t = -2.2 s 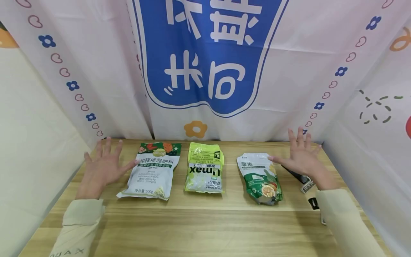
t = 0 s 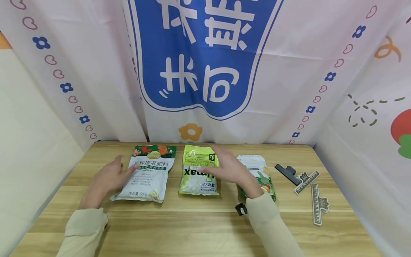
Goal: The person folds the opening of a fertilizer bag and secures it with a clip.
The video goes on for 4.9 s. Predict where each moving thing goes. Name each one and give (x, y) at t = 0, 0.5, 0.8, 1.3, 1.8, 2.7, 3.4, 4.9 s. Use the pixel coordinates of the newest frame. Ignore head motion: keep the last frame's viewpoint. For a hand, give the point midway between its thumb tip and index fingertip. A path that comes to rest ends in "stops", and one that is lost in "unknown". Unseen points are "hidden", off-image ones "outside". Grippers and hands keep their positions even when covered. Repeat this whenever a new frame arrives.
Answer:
white fertilizer bag with green floral top: (147, 173) (147, 173) (147, 173) (147, 173) (148, 173) (148, 173) (147, 173) (168, 188)
left hand: (124, 159) (125, 161) (124, 160) (124, 163) (129, 171) (131, 172) (131, 172) (152, 187)
right hand: (195, 157) (179, 162) (165, 167) (159, 173) (150, 171) (156, 177) (155, 177) (175, 192)

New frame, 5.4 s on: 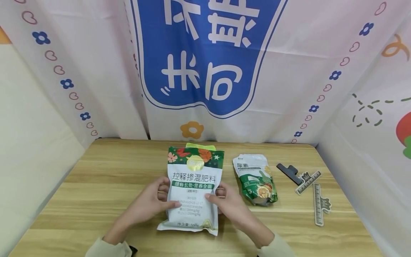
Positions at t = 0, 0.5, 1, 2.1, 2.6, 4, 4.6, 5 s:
white fertilizer bag with green floral top: (193, 191) (213, 191) (214, 195) (212, 202) (212, 206) (212, 204) (209, 201) (209, 199)
left hand: (172, 194) (191, 196) (193, 198) (196, 203) (196, 205) (191, 196) (176, 191) (176, 190)
right hand: (201, 190) (220, 193) (223, 199) (220, 205) (224, 202) (227, 192) (241, 184) (234, 191)

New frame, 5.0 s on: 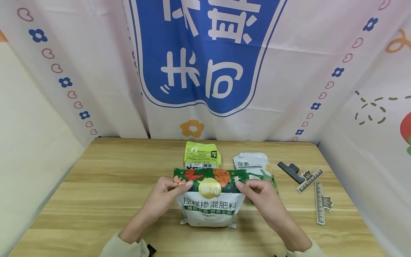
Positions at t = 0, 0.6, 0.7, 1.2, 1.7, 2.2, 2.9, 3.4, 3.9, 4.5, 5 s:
white fertilizer bag with green floral top: (210, 199) (209, 202) (209, 202) (209, 205) (210, 210) (210, 211) (209, 211) (209, 211) (209, 213) (211, 214) (211, 210)
left hand: (176, 190) (182, 192) (179, 193) (188, 178) (194, 195) (193, 202) (196, 202) (196, 204) (196, 205) (198, 201) (198, 202)
right hand: (235, 191) (225, 183) (221, 191) (217, 198) (218, 198) (219, 199) (220, 200) (216, 200) (213, 207) (215, 204) (216, 203)

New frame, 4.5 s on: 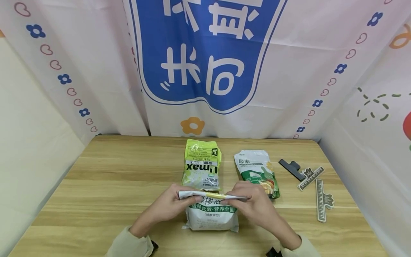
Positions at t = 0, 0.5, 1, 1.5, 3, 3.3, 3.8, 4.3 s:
right hand: (216, 201) (217, 201) (222, 196) (242, 180) (279, 164) (281, 163) (285, 163) (285, 166)

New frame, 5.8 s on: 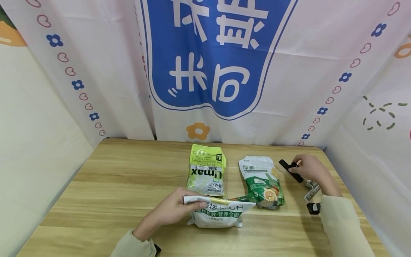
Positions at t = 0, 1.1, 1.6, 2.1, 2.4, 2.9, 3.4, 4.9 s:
black clip: (292, 170) (276, 157) (259, 164) (249, 172) (246, 176) (241, 189) (233, 197) (219, 198)
right hand: (285, 167) (271, 158) (255, 165) (244, 174) (241, 178) (234, 193) (225, 201) (208, 204)

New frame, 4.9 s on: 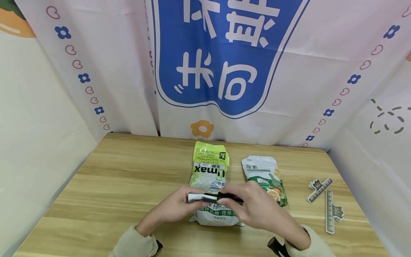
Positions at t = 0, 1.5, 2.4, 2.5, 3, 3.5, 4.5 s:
white fertilizer bag with green floral top: (218, 211) (219, 211) (221, 210) (221, 209) (220, 210) (220, 211) (213, 201)
black clip: (223, 196) (224, 195) (223, 194) (223, 194) (223, 195) (221, 191) (215, 171)
left hand: (206, 202) (206, 202) (207, 201) (207, 201) (207, 203) (205, 201) (195, 188)
right hand: (213, 201) (213, 199) (231, 204) (230, 205) (226, 207) (223, 205) (222, 190)

